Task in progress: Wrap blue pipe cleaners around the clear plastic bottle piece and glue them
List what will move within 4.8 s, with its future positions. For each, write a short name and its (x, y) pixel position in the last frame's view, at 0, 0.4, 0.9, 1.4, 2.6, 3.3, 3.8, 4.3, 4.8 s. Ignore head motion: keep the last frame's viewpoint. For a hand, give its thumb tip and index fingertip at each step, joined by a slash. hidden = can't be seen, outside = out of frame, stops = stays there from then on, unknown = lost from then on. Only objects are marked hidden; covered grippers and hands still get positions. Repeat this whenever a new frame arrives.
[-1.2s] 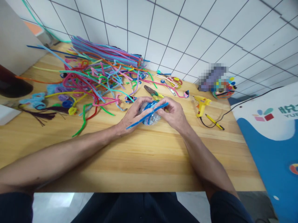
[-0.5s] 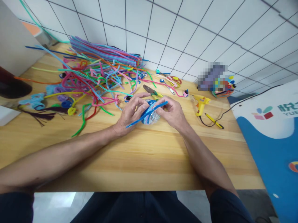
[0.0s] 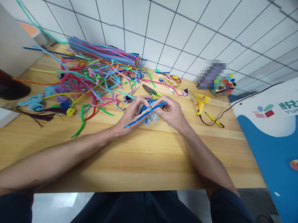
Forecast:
left hand: (153, 111)/(148, 108) (151, 111)/(148, 105) (152, 111)/(148, 106) (149, 108)/(146, 105) (144, 93)/(136, 108) (146, 97)/(141, 103) (141, 91)/(135, 99) (138, 90)/(131, 103) (141, 92)/(138, 98)

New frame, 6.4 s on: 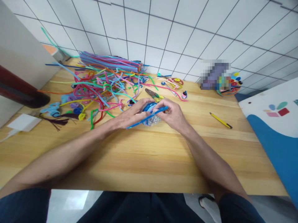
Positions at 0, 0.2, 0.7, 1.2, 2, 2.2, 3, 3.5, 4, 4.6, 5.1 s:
blue pipe cleaner: (149, 117) (147, 117) (155, 121) (158, 125) (172, 121) (174, 120) (171, 122) (173, 123) (178, 120) (176, 120) (173, 122)

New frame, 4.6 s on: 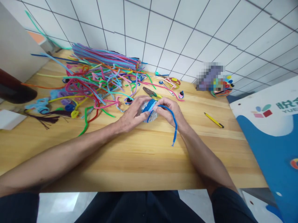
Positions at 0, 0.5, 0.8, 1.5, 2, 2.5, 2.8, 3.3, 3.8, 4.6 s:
blue pipe cleaner: (175, 119) (171, 121) (167, 122) (178, 112) (177, 113) (177, 111) (178, 110) (178, 108) (176, 115) (167, 118)

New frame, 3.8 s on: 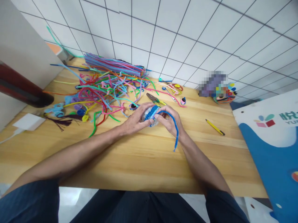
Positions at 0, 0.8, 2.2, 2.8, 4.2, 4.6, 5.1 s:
blue pipe cleaner: (176, 123) (167, 126) (163, 130) (160, 131) (162, 132) (163, 133) (165, 133)
yellow utility knife: (215, 128) (215, 128) (215, 128) hidden (212, 115) (183, 114) (214, 111)
right hand: (153, 115)/(156, 115) (158, 112)/(157, 112) (170, 102)/(168, 103) (205, 117)/(205, 115) (213, 110)/(209, 112) (182, 112)/(178, 109) (210, 110)/(211, 108)

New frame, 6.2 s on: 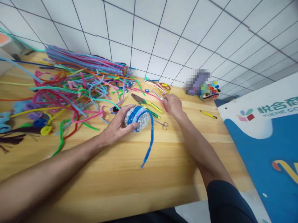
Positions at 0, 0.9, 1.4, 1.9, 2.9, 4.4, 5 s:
blue pipe cleaner: (152, 136) (150, 138) (145, 141) (142, 140) (129, 144) (136, 142) (136, 142)
slim silver metal tool: (158, 96) (161, 111) (161, 120) (150, 126) (150, 130) (161, 123) (188, 111)
left hand: (138, 124)/(135, 106) (137, 124)/(135, 106) (139, 129)/(135, 105) stops
right hand: (165, 99)/(163, 100) (162, 118)/(161, 120) (160, 124)/(158, 126) (154, 126)/(151, 123) (150, 130)/(146, 127) (162, 121)/(157, 122) (185, 111)/(184, 108)

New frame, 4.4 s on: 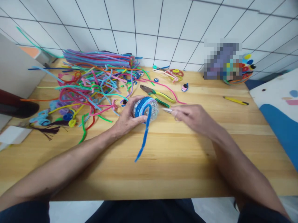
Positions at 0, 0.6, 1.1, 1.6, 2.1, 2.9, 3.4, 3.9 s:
blue pipe cleaner: (146, 133) (146, 133) (141, 133) (138, 135) stops
yellow hot glue gun: hidden (274, 66) (274, 66) (274, 66) (238, 73) (292, 51) (296, 45) (217, 102)
slim silver metal tool: (169, 110) (205, 97) (200, 86) (189, 83) stops
right hand: (173, 110)/(168, 112) (202, 98)/(200, 96) (201, 91)/(196, 88) (199, 83)/(198, 81) (237, 79)/(239, 80) (294, 46)/(297, 45) outside/(297, 49) (215, 110)/(215, 113)

